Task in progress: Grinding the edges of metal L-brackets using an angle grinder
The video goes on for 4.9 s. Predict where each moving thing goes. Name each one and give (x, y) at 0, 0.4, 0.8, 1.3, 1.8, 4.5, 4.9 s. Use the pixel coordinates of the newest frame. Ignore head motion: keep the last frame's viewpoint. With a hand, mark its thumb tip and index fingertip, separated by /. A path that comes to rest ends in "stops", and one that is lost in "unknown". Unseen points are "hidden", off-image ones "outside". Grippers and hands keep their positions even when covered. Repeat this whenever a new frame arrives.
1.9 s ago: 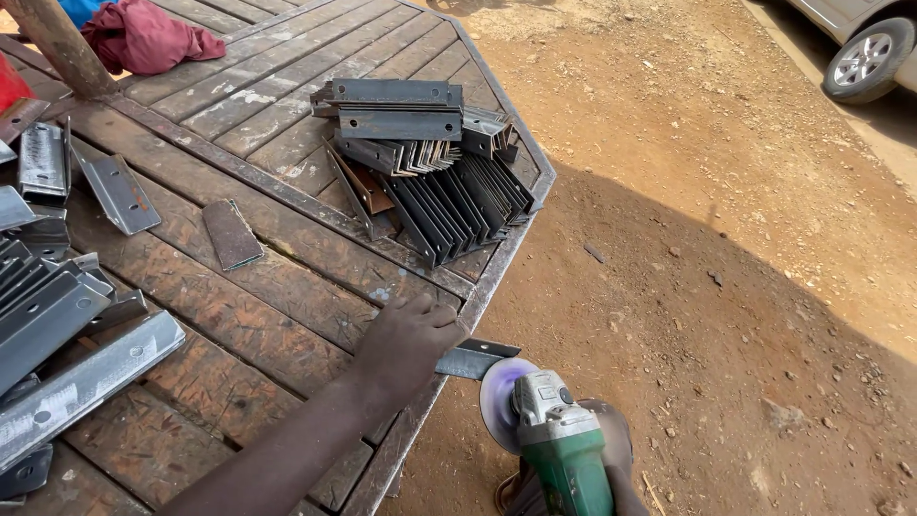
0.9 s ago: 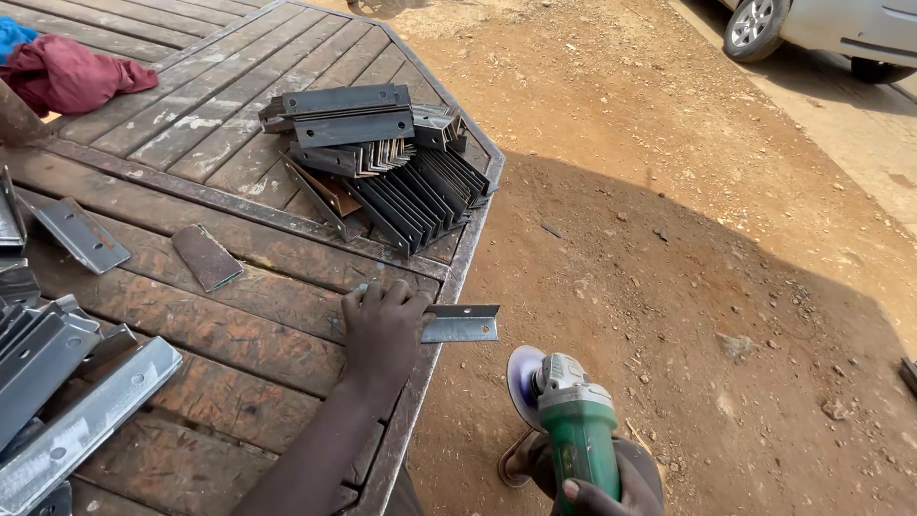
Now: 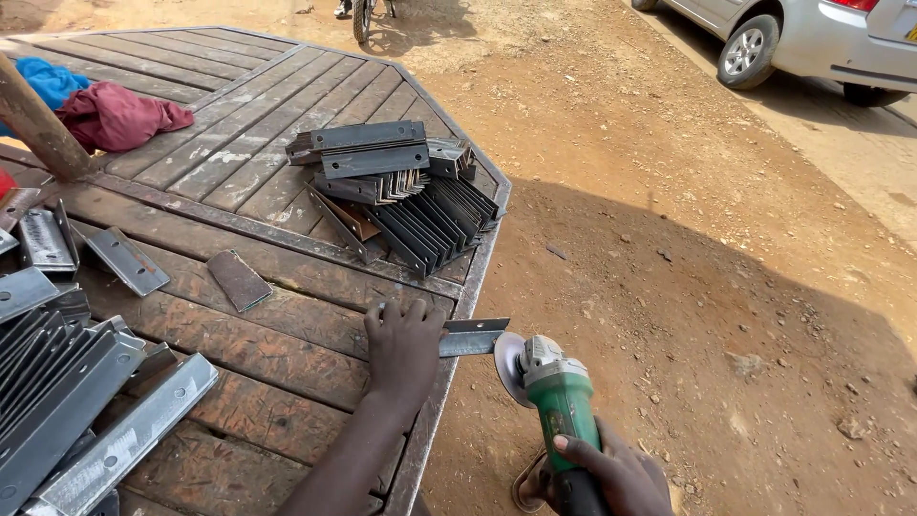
green angle grinder: (560, 397) (578, 425) (577, 367) (547, 360) (559, 364) hidden (537, 411)
grey metal L-bracket: (444, 338) (430, 319) (443, 319) stops
left hand: (439, 332)/(438, 320) (428, 303)/(436, 297) (440, 298)/(435, 305) stops
right hand: (563, 438)/(563, 431) (578, 474)/(586, 480) (567, 419)/(580, 400) (540, 413)/(563, 389) (549, 407)/(559, 392) unknown

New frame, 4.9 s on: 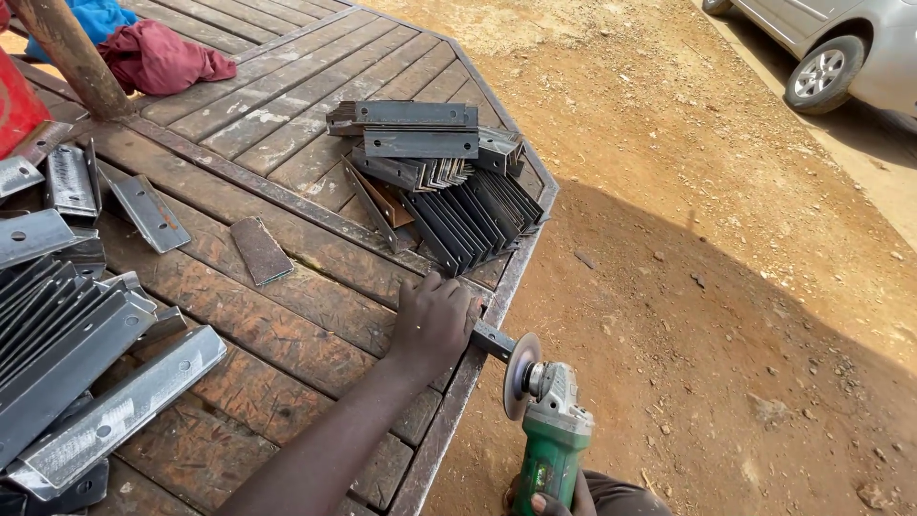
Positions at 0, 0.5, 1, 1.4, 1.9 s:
green angle grinder: (555, 437) (550, 444) (546, 451) stops

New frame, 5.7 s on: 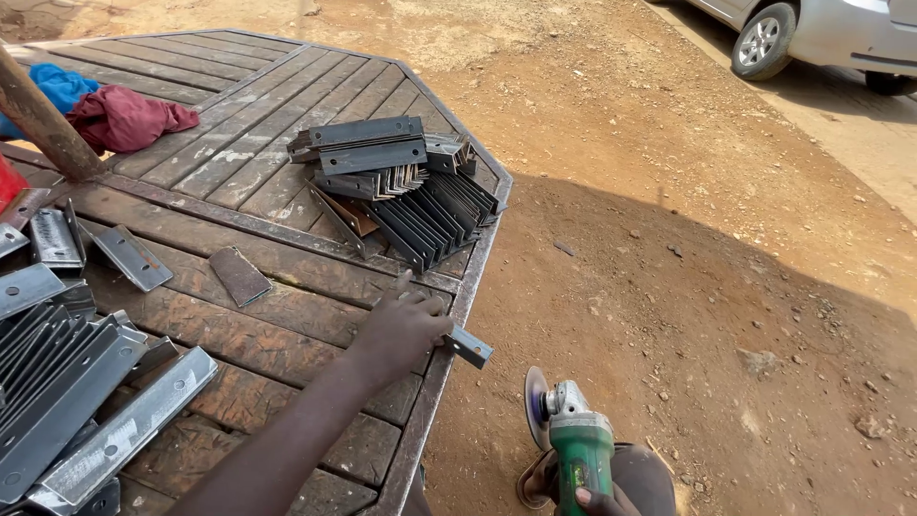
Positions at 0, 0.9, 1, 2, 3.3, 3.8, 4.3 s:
green angle grinder: (580, 441) (544, 373) (551, 362) (580, 420) hidden hidden (547, 431)
left hand: (436, 332)/(443, 331) (439, 344)/(438, 328) (439, 343)/(437, 329) (437, 344)/(439, 329) (463, 367)/(447, 307) (447, 326)/(443, 328) (452, 312)/(451, 316)
right hand: (579, 489)/(547, 480) (535, 421)/(561, 402) (539, 410)/(565, 395) (572, 471)/(589, 473) unknown

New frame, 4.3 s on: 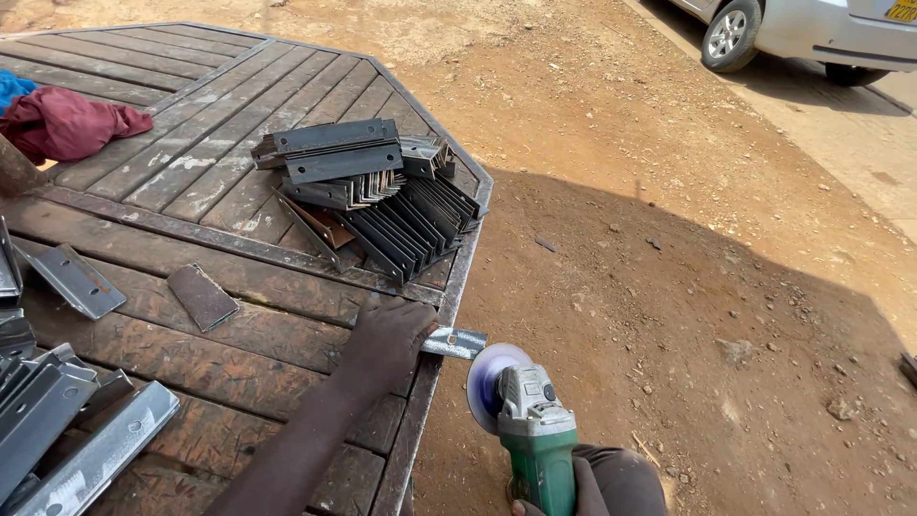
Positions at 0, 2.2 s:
green angle grinder: (539, 441) (555, 385)
right hand: (513, 494)/(547, 452) (585, 420)/(546, 433)

